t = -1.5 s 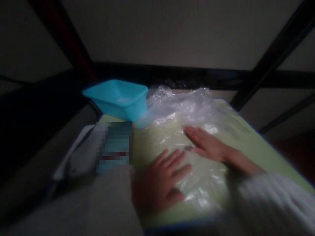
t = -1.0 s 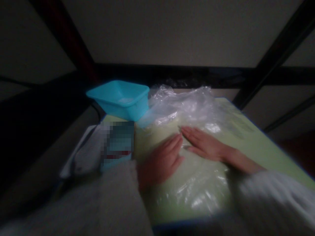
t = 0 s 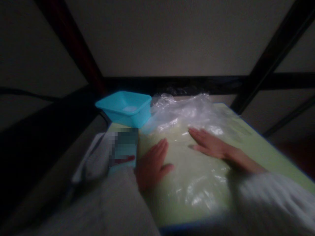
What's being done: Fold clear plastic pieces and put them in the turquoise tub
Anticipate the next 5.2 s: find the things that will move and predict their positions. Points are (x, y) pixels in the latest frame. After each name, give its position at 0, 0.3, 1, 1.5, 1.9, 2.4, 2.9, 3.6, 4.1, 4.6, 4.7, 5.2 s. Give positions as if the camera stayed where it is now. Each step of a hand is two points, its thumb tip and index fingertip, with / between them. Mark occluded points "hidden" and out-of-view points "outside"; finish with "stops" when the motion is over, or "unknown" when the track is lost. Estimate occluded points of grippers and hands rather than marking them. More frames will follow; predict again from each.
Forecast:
left hand: (172, 165)/(170, 144) (167, 155)/(167, 141) (166, 155)/(168, 142) (170, 160)/(170, 157) (182, 176)/(178, 152) (178, 178)/(175, 152) (177, 170)/(177, 146) (173, 163)/(177, 158) (188, 189)/(198, 187) (188, 191)/(197, 187) (188, 192)/(197, 187) (185, 190)/(195, 184)
right hand: (193, 148)/(187, 131) (192, 144)/(185, 136) (195, 141)/(193, 143) (203, 148)/(194, 149) (184, 182)/(177, 150) (192, 181)/(180, 148) (204, 132)/(193, 129) (205, 163)/(206, 162) (229, 201)/(228, 206) (234, 207)/(233, 209) (231, 203)/(234, 209) (222, 182)/(223, 185)

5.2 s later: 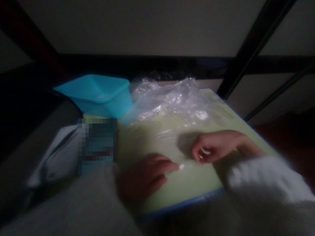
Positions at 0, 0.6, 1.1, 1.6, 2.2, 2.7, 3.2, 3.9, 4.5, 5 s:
clear plastic bag: (177, 162) (177, 158) (177, 157) (177, 157) (172, 158) (174, 169) stops
left hand: (168, 178)/(179, 171) (176, 199)/(186, 177) (176, 207)/(184, 176) (175, 206)/(184, 176) (167, 198)/(176, 171) (164, 168)/(171, 151) (153, 146)/(155, 136) (175, 196)/(184, 181) (175, 196)/(185, 181) (152, 145)/(152, 133)
right hand: (204, 165)/(205, 168) (189, 142)/(191, 143) (182, 154)/(184, 153) (182, 144)/(185, 143) (178, 134)/(178, 136) (182, 144)/(169, 143) (200, 130)/(189, 132) (184, 134)/(172, 130) (191, 124)/(179, 120) (184, 130)/(173, 123)

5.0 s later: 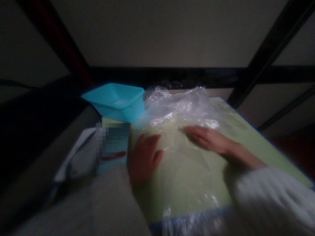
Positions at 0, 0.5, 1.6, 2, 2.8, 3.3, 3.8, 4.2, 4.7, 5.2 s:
clear plastic bag: (187, 177) (184, 176) (184, 176) (184, 176) (184, 176) (186, 181) (186, 172) (182, 148) (180, 147) (181, 151)
left hand: (162, 150)/(163, 138) (163, 151)/(161, 138) (184, 212)/(192, 170) outside/(208, 201) (158, 143)/(165, 142) (167, 151)/(174, 163) (168, 151)/(176, 165) (166, 145)/(176, 162) (166, 146)/(173, 149) (164, 150)/(171, 150)
right hand: (194, 138)/(183, 130) (188, 146)/(179, 132) (187, 159)/(176, 139) (186, 160)/(173, 141) (183, 197)/(164, 168) (219, 210)/(194, 193) (207, 182)/(191, 184) (195, 134)/(191, 147) (200, 151)/(201, 155) (197, 150)/(202, 156)

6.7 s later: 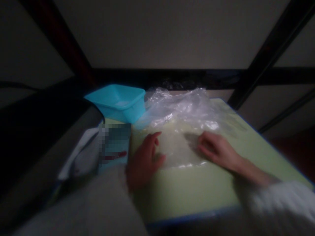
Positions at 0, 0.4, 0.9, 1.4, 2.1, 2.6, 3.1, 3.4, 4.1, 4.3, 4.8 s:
clear plastic bag: (180, 149) (180, 149) (180, 149) (180, 149) (180, 149) (180, 149) (181, 150) (182, 149) (181, 148) (182, 148) (183, 143)
left hand: (162, 156)/(162, 135) (180, 189)/(181, 155) (179, 195)/(181, 159) (178, 191)/(180, 155) (173, 160)/(173, 143) (174, 161)/(173, 143) (169, 171)/(173, 150) (169, 176)/(173, 156) (169, 174)/(172, 158) (169, 173)/(173, 157) (169, 163)/(174, 157)
right hand: (199, 147)/(198, 146) (189, 181)/(180, 145) (192, 184)/(182, 148) (197, 181)/(186, 143) (181, 161)/(177, 139) (180, 164)/(179, 138) (205, 163)/(202, 163) (204, 166)/(207, 169) (206, 162)/(203, 163) (206, 163)/(202, 164) (205, 159)/(206, 162)

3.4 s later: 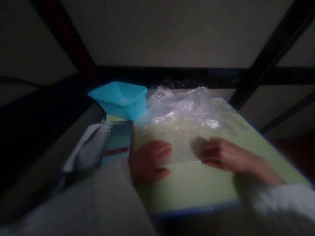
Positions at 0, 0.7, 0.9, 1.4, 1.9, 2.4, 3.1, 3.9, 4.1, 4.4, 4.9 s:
clear plastic bag: (182, 146) (181, 145) (182, 145) (184, 140) (184, 140) (185, 139) (191, 165) (184, 169) stops
left hand: (169, 171)/(173, 153) (169, 169)/(172, 154) (169, 169)/(173, 154) (169, 159)/(174, 153) (168, 158)/(173, 153) (168, 157)/(174, 152) (170, 155)/(170, 171) (163, 144)/(160, 154) (161, 142)/(161, 148) (171, 162)/(178, 147) (176, 171)/(181, 148)
right hand: (203, 163)/(206, 166) (206, 159)/(203, 161) (205, 160)/(202, 161) (204, 156)/(206, 159) (205, 155)/(206, 157) (206, 154)/(203, 155) (210, 146)/(212, 146) (196, 143)/(202, 148) (197, 139)/(201, 143) (196, 163)/(182, 144) (194, 169)/(181, 145)

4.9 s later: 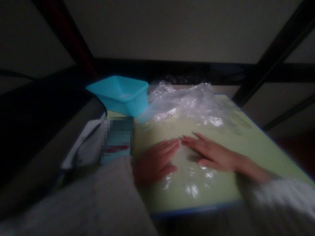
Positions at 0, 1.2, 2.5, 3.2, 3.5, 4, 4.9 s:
clear plastic bag: (185, 165) (185, 164) (170, 162) (181, 155) stops
left hand: (179, 169)/(183, 146) (167, 147)/(170, 143) (161, 138)/(164, 138) (162, 141)/(165, 139) (171, 157)/(174, 137) (171, 162)/(173, 139) (169, 147)/(173, 152)
right hand: (197, 167)/(183, 143) (210, 142)/(198, 141) (191, 176)/(176, 136) (204, 172)/(193, 132) (194, 169)/(187, 133) (194, 169)/(185, 135) (207, 175)/(214, 181)

